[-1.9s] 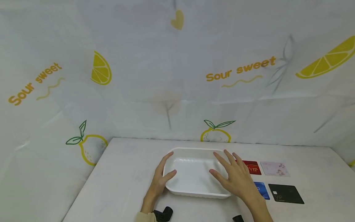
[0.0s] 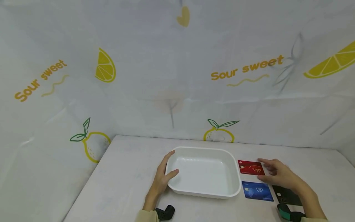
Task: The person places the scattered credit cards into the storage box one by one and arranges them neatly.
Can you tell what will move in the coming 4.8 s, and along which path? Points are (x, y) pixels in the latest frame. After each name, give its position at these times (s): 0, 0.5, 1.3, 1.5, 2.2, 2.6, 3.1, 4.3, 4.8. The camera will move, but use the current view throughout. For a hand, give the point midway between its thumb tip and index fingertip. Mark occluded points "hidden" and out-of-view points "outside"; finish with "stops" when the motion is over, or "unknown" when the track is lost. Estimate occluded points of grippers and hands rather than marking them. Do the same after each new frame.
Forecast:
red VIP card: (251, 168) (251, 167) (251, 168) (252, 169) (249, 157) (231, 157) (204, 165) (187, 166) (187, 166)
right hand: (262, 169) (261, 170) (261, 169) (259, 169) (258, 161) (240, 161) (212, 169) (194, 169) (193, 169)

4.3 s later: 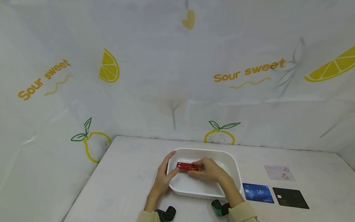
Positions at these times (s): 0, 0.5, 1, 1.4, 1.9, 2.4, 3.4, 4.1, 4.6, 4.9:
right hand: (195, 170) (194, 170) (195, 171) (195, 171) (195, 171) (195, 171) (206, 167) (241, 175) (256, 186) (266, 191)

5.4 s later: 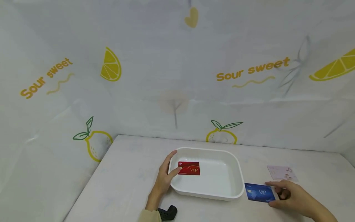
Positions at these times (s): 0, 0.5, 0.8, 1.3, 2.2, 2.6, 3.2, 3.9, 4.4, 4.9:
blue VIP card: (260, 192) (261, 193) (262, 192) (262, 192) (261, 192) (260, 189) (260, 183) (258, 174) (233, 169) (220, 166)
right hand: (272, 194) (272, 195) (273, 194) (273, 195) (270, 194) (268, 193) (269, 186) (265, 177) (241, 171) (227, 169)

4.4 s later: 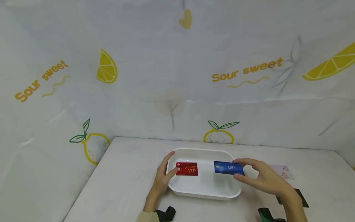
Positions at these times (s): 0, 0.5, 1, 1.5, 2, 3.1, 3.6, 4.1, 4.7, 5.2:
blue VIP card: (229, 168) (216, 166) (213, 169) (213, 169) (212, 167) (213, 169) stops
right hand: (238, 171) (224, 169) (220, 171) (221, 172) (221, 171) (223, 174) (224, 173) (223, 172) (226, 168) (233, 166)

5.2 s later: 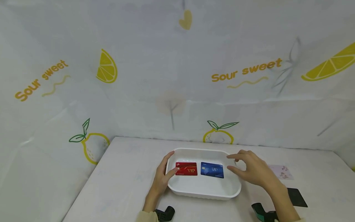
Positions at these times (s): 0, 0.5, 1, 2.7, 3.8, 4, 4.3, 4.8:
pink floral card: (280, 172) (280, 172) hidden (279, 171) (279, 170) (278, 171) (276, 169) (268, 166)
right hand: (233, 166) (247, 166) (264, 169) (287, 174) (287, 174) (288, 174) (287, 173) (277, 171)

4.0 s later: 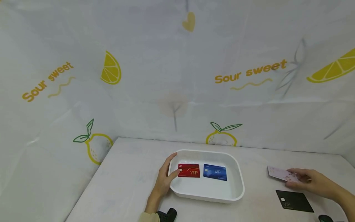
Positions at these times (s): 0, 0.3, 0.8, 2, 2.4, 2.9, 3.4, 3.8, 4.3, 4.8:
pink floral card: (283, 174) (281, 173) (272, 169) (246, 171) (228, 171) (212, 175) (194, 181) (189, 184) stops
right hand: (293, 177) (292, 176) (282, 174) (254, 174) (237, 175) (220, 178) (202, 183) (197, 187) stops

